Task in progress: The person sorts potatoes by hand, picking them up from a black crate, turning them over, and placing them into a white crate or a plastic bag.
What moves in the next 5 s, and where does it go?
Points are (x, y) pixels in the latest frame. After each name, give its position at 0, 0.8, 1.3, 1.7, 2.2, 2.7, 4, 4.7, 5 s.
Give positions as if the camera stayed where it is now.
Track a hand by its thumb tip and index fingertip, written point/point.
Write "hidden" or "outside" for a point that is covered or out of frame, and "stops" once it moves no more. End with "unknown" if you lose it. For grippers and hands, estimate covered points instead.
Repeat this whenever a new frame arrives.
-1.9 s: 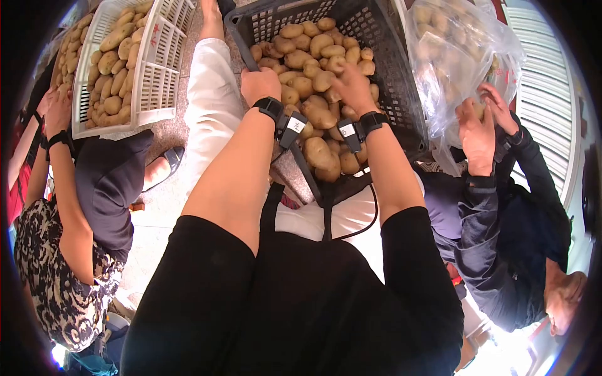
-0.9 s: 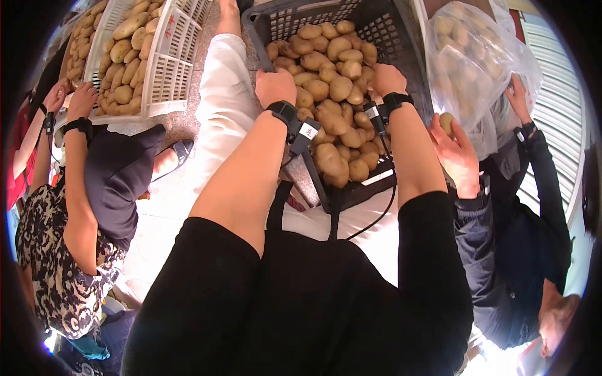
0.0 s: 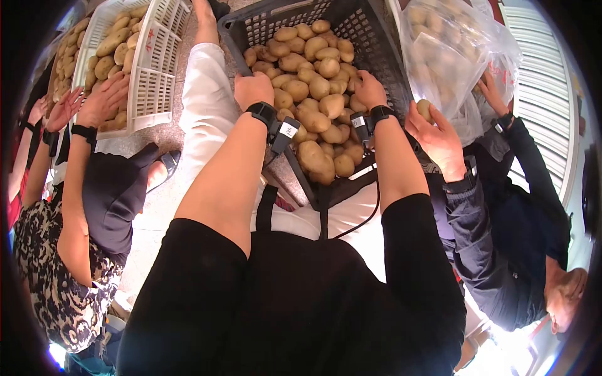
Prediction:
left hand: (255, 73)/(244, 74) (255, 73)/(241, 76) (256, 73)/(247, 75) (256, 73)/(248, 78) (256, 75)/(244, 74) (257, 72)/(246, 76) (257, 69)/(246, 80) (157, 119)/(149, 117) (301, 147)/(293, 135)
right hand: (358, 81)/(361, 75) (319, 62)/(330, 46) (328, 63)/(336, 44) (329, 143)/(346, 120) (364, 122)/(370, 116) (375, 96)/(382, 115) (335, 159)/(343, 138) (363, 158)/(363, 154) (382, 160)/(367, 160)

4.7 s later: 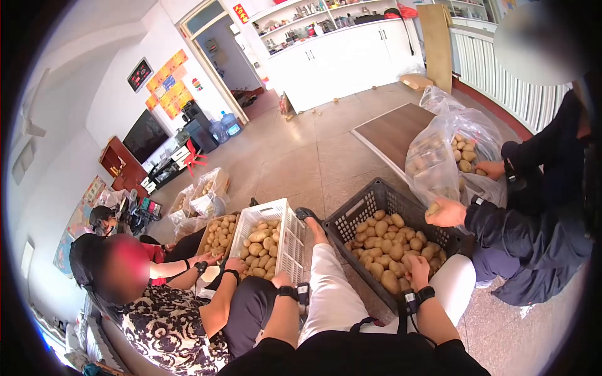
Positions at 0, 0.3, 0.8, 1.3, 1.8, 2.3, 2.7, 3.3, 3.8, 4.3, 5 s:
round tan potato: (409, 259) (415, 262) (395, 270) (366, 232) (278, 245) hidden hidden hidden hidden hidden hidden
large oval potato: hidden hidden hidden hidden hidden hidden (393, 265) (404, 259) (403, 258) (314, 222) hidden
left hand: (295, 270)/(289, 271) (364, 255)/(363, 255) (394, 255)/(400, 260) (357, 220)/(367, 224) (268, 242)/(273, 240) (296, 224)/(303, 221) (389, 251)/(391, 253) (406, 266)/(406, 264) (404, 264)/(404, 262) (311, 220)/(317, 219) (276, 248)/(278, 245)
right hand: (410, 257)/(412, 258) (422, 252)/(414, 258) (402, 261)/(398, 259) (398, 267)/(403, 262) (380, 280)/(389, 266) (381, 280)/(394, 268) (387, 280)/(400, 271) (412, 254)/(414, 261) (417, 253)/(418, 261) (400, 272)/(406, 270) (408, 279)/(415, 268)

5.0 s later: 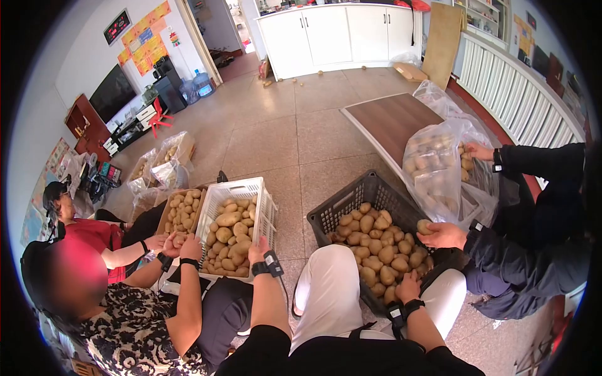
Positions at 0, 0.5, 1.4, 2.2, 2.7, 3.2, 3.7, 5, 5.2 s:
oval tan potato: hidden hidden (399, 275) (392, 271) (392, 272) (336, 228) (242, 255) hidden hidden
left hand: (250, 240)/(253, 235) (388, 250)/(391, 252) (404, 264)/(404, 271) (398, 260)/(399, 263) (397, 260)/(399, 263) (327, 218)/(338, 221) (240, 247)/(244, 244) (400, 259)/(398, 258) (398, 260)/(393, 260)
right hand: (400, 287)/(407, 276) (399, 287)/(405, 282) (410, 264)/(409, 268) (402, 268)/(397, 271) (401, 269)/(396, 274) (396, 274)/(400, 269) (386, 287)/(396, 273) (406, 259)/(395, 270) (404, 261)/(395, 271)

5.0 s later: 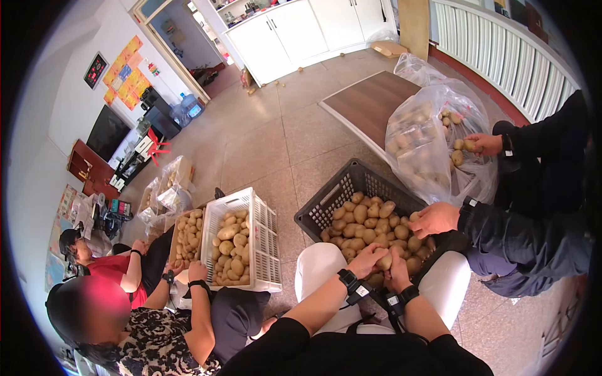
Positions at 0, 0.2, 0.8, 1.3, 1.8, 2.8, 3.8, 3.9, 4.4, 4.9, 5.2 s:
oval tan potato: (384, 261) (381, 263) (377, 256) (297, 224) (239, 255) hidden hidden hidden hidden hidden hidden
oval tan potato: hidden hidden hidden hidden hidden hidden (376, 259) (372, 259) (281, 259) (296, 275) (297, 273)
left hand: (386, 249)/(387, 247) (385, 250)/(383, 250) (378, 243)/(379, 242) (282, 219)/(295, 216) (230, 257)/(236, 252) (387, 256)/(391, 259) (376, 248)/(377, 247) (373, 248)/(374, 246) (267, 252)/(277, 250) (283, 268)/(297, 264) (284, 266)/(298, 264)
right hand: (395, 248)/(385, 260) (392, 250)/(386, 261) (387, 275)/(391, 271) (381, 294)/(394, 275) (385, 297)/(394, 276) (392, 254)/(384, 261) (377, 279)/(378, 273) (372, 283)/(373, 274) (373, 291)/(373, 278) (381, 291)/(382, 277) (378, 290)/(383, 279)

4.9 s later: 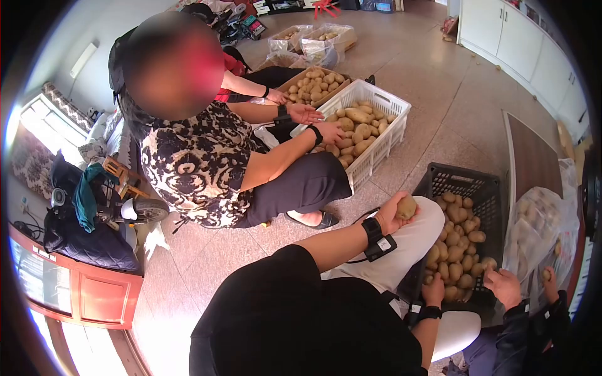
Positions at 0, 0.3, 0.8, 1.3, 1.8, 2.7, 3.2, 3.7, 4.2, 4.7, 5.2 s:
oval tan potato: (406, 208) (408, 206) (405, 210) (397, 194) (394, 175) hidden hidden hidden hidden hidden hidden
oval tan potato: hidden hidden hidden hidden hidden (442, 278) (448, 259) (391, 155) hidden hidden hidden
left hand: (405, 191)/(416, 201) (406, 191)/(416, 201) (403, 194)/(412, 201) (392, 178)/(399, 182) (391, 160)/(393, 165) (453, 235)/(454, 233) (452, 253)/(454, 259) (386, 144)/(391, 145) (437, 192)/(440, 194) (449, 239)/(450, 234) (448, 246)/(451, 240)
right hand: (422, 284)/(435, 276) (422, 282)/(433, 278) (424, 282)/(433, 276) (421, 282)/(434, 277) (424, 281)/(435, 275) (436, 276)/(443, 276) (450, 269)/(454, 264) (424, 278)/(430, 276) (423, 277)/(428, 276) (425, 278)/(429, 276) (459, 278)/(465, 279)

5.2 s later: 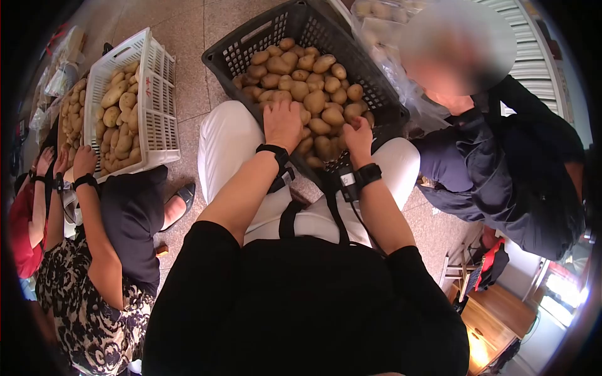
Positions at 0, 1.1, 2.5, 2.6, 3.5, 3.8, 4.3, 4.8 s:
oval tan potato: hidden hidden (322, 146) (312, 138) hidden hidden hidden hidden
left hand: (298, 113)/(296, 104) (298, 121)/(299, 112) (328, 131)/(320, 126) (315, 120)/(315, 120) (185, 88)/(185, 83) (280, 87)/(272, 81) (287, 96)/(282, 84) (290, 95)/(283, 82)
right hand: (345, 124)/(353, 118) (343, 137)/(346, 128) (336, 134)/(318, 142) (331, 137)/(320, 138) (318, 141)/(316, 141) (320, 143)/(317, 142) (334, 127)/(333, 125) (335, 102)/(343, 77)

